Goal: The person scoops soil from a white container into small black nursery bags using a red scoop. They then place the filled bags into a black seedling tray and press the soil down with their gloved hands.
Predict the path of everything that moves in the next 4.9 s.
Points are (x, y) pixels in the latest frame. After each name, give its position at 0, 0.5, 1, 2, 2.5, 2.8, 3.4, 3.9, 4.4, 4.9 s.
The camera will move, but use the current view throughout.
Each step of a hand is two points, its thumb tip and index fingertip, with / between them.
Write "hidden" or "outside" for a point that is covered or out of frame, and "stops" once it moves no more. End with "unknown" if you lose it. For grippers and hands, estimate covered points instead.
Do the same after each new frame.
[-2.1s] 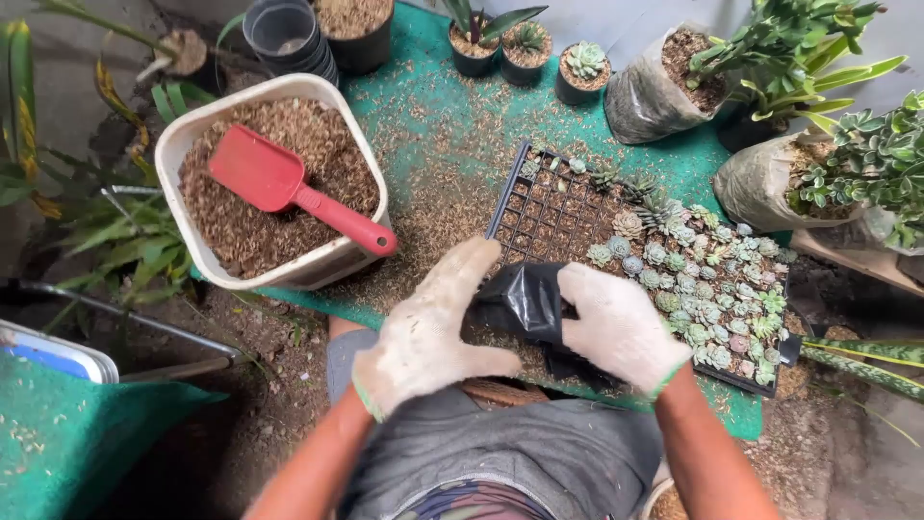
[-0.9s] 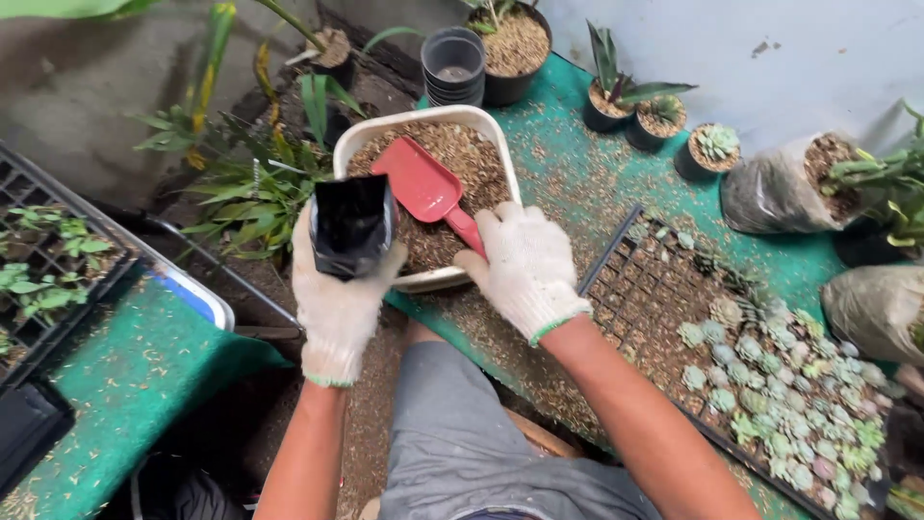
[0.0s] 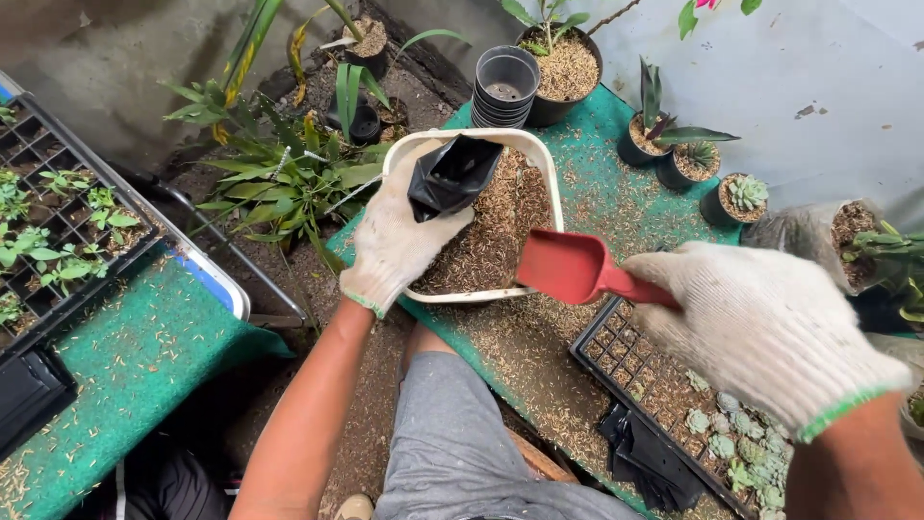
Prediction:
red plastic scoop: (589, 272) (520, 268) (582, 254) (576, 210) (583, 191) (594, 230) (579, 273) (525, 265) (563, 263) (617, 226)
small black nursery bag: (453, 176) (478, 199) (460, 198) (471, 201) (454, 178) (439, 179) (441, 172) (481, 198) (446, 184) (459, 196)
left hand: (466, 213)/(442, 143) (499, 226)/(465, 167) (463, 229)/(445, 154) (471, 246)/(472, 179) (484, 224)/(470, 181) (474, 220)/(442, 170) (463, 207)/(441, 148) (508, 234)/(470, 186) (468, 220)/(431, 157) (468, 231)/(455, 165)
right hand: (640, 312)/(640, 295) (541, 305)/(545, 274) (610, 304)/(608, 271) (643, 251)/(667, 233) (683, 228)/(698, 236) (644, 267)/(671, 264) (618, 320)/(640, 308) (548, 301)/(554, 279) (598, 312)/(594, 280) (666, 293)/(670, 243)

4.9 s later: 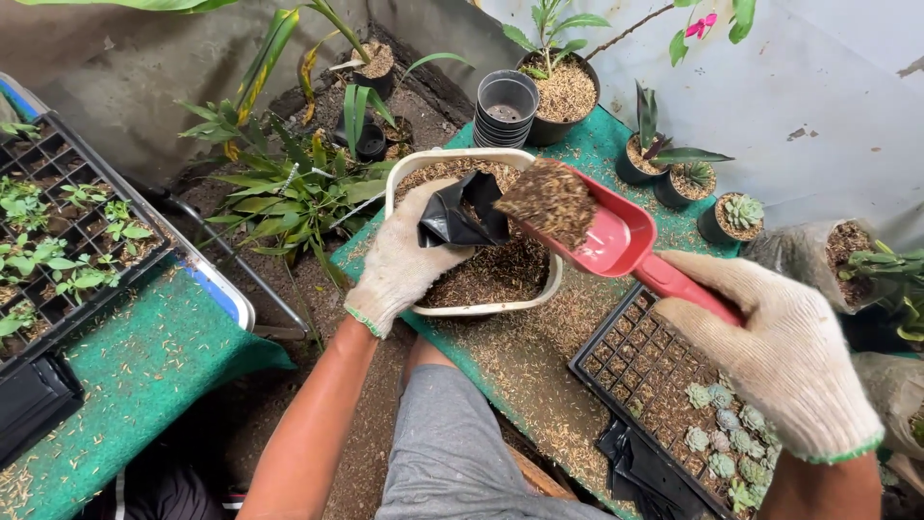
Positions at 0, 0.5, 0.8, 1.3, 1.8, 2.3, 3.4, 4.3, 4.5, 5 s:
red plastic scoop: (614, 243) (565, 230) (533, 217) (608, 244) (534, 280) (532, 281) (564, 205) (514, 228) (510, 229) (507, 237)
small black nursery bag: (462, 212) (470, 229) (473, 224) (457, 206) (464, 209) (449, 203) (466, 229) (450, 211) stops
left hand: (471, 246)/(458, 182) (484, 262)/(480, 197) (489, 274)/(476, 183) (480, 239)/(451, 182) (486, 237)/(454, 186) (474, 231)/(432, 176) (485, 259)/(468, 188) (473, 243)/(440, 174) (469, 237)/(437, 172) (493, 248)/(451, 185)
right hand: (661, 308)/(665, 260) (619, 257)/(625, 244) (637, 246)/(645, 262) (666, 290)/(682, 281) (567, 310)/(566, 296) (563, 323)/(571, 292) (613, 230)/(624, 206) (537, 266)/(540, 242) (528, 247)/(538, 208) (480, 204)/(474, 200)

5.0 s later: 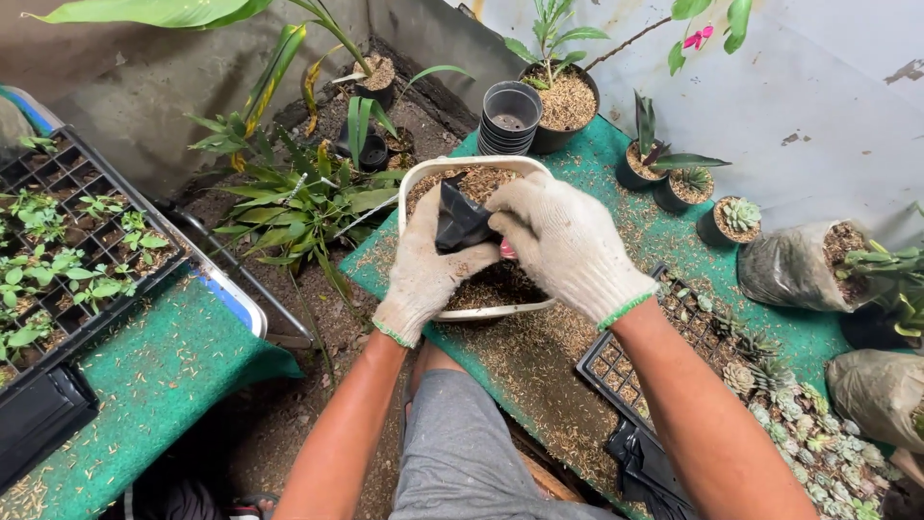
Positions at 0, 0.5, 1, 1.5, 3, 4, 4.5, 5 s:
small black nursery bag: (466, 214) (486, 187) (491, 206) (499, 198) (589, 420) stops
left hand: (505, 252)/(463, 191) (509, 225)/(446, 123) (478, 176)/(461, 163) (461, 152)/(469, 155) (577, 394)/(570, 389) (581, 415)/(567, 407) (582, 415)/(577, 410) (574, 399)/(572, 390)
right hand: (494, 208)/(488, 205) (520, 186)/(521, 173) (535, 218)/(530, 220) (537, 206)/(530, 199) (599, 452)/(595, 443) (602, 426)/(606, 419) (591, 414)/(592, 400) (600, 431)/(605, 423)

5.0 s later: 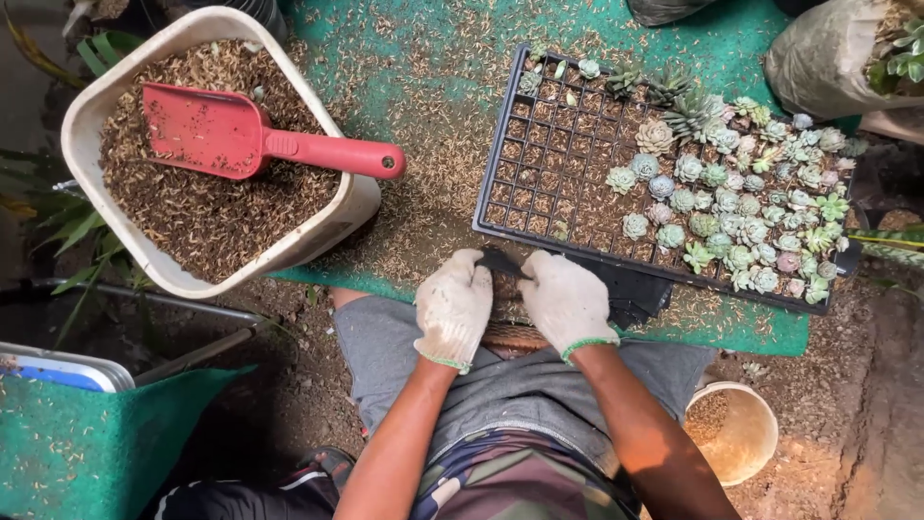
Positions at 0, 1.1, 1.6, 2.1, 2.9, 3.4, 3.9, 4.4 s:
left hand: (479, 267)/(478, 257) (479, 266)/(481, 257) (500, 268)/(489, 270) (482, 263)/(484, 255) (501, 269)/(495, 267) (506, 278)/(500, 259) (510, 277)/(502, 276) (499, 275)/(497, 258)
right hand: (522, 283)/(528, 270) (524, 271)/(521, 262) (505, 256)/(517, 257) (524, 275)/(527, 269) (507, 257)/(513, 252) (528, 264)/(532, 257) (519, 260)/(524, 252) (521, 266)/(525, 256)

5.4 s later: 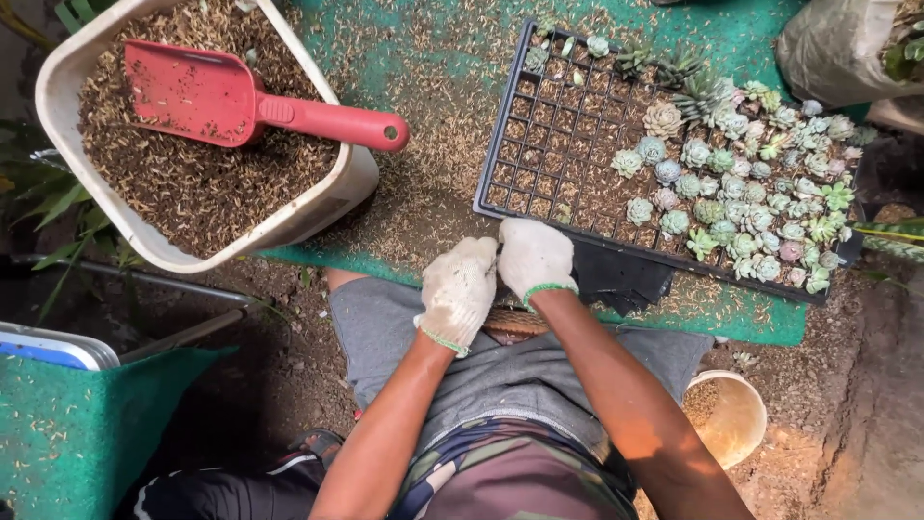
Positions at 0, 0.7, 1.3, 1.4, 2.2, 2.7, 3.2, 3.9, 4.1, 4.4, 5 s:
small black nursery bag: (500, 269) (508, 261) (500, 264) (500, 256) (506, 245) (509, 250) (504, 245) (477, 247) (450, 226) (449, 206) (428, 199)
left hand: (495, 263)/(490, 260) (489, 263)/(486, 248) (477, 257)/(476, 242) (483, 261)/(478, 244) (495, 242)/(495, 241) (492, 244)/(489, 241) (482, 232)/(481, 232) (458, 218)/(455, 213) (422, 205)/(421, 206) (426, 171)/(417, 174) (509, 186)/(498, 172)
right hand: (506, 248)/(508, 242) (511, 255)/(515, 238) (523, 259)/(520, 241) (518, 250)/(517, 234) (501, 297)/(502, 239) (519, 297)/(508, 271) (500, 277)/(489, 265) (496, 264)/(490, 253) (479, 243)/(472, 238) (474, 216)/(459, 206) (494, 134)/(465, 123)

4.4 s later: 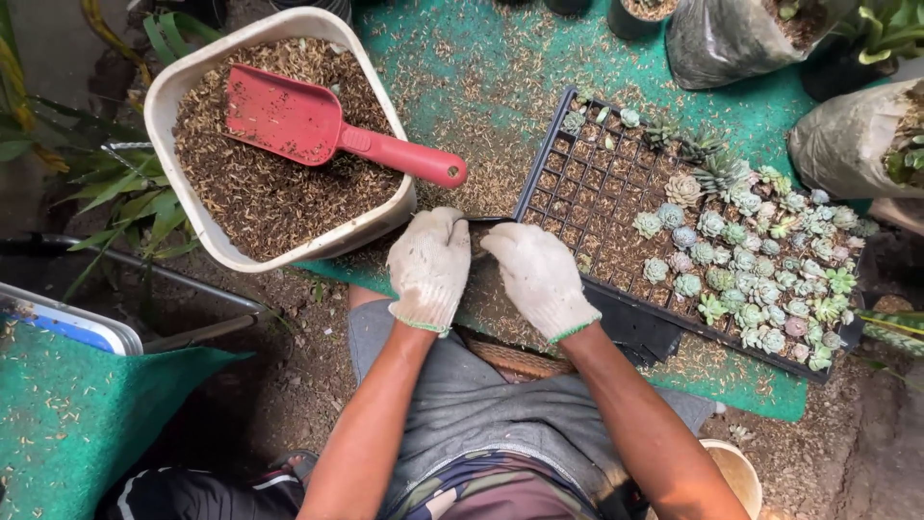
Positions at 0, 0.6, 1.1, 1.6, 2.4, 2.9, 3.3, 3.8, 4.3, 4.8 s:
red plastic scoop: (336, 133) (336, 133) (336, 133) (293, 101) (362, 180) (375, 177) (383, 166) (408, 155) (547, 228) (551, 252)
small black nursery bag: (482, 243) (464, 234) (464, 234) (464, 234) (464, 234) (464, 234) (464, 234) (464, 234) (464, 234) (479, 217)
left hand: (465, 209)/(455, 210) (547, 233)/(538, 219) (410, 212)/(360, 159) (253, 152)/(188, 97) (298, 132)/(275, 104) (117, 100)/(148, 56) (163, 127)/(206, 60) (215, 139)/(176, 66) (426, 292)/(417, 237) (442, 221)/(457, 185)
right hand: (502, 255)/(489, 244) (541, 186)/(513, 172) (465, 115)/(448, 69) (365, 112)/(359, 95) (394, 210)/(412, 202) (402, 216)/(404, 175) (407, 210)/(406, 171) (430, 202)/(431, 168) (571, 266)/(575, 237) (576, 286)/(579, 252)

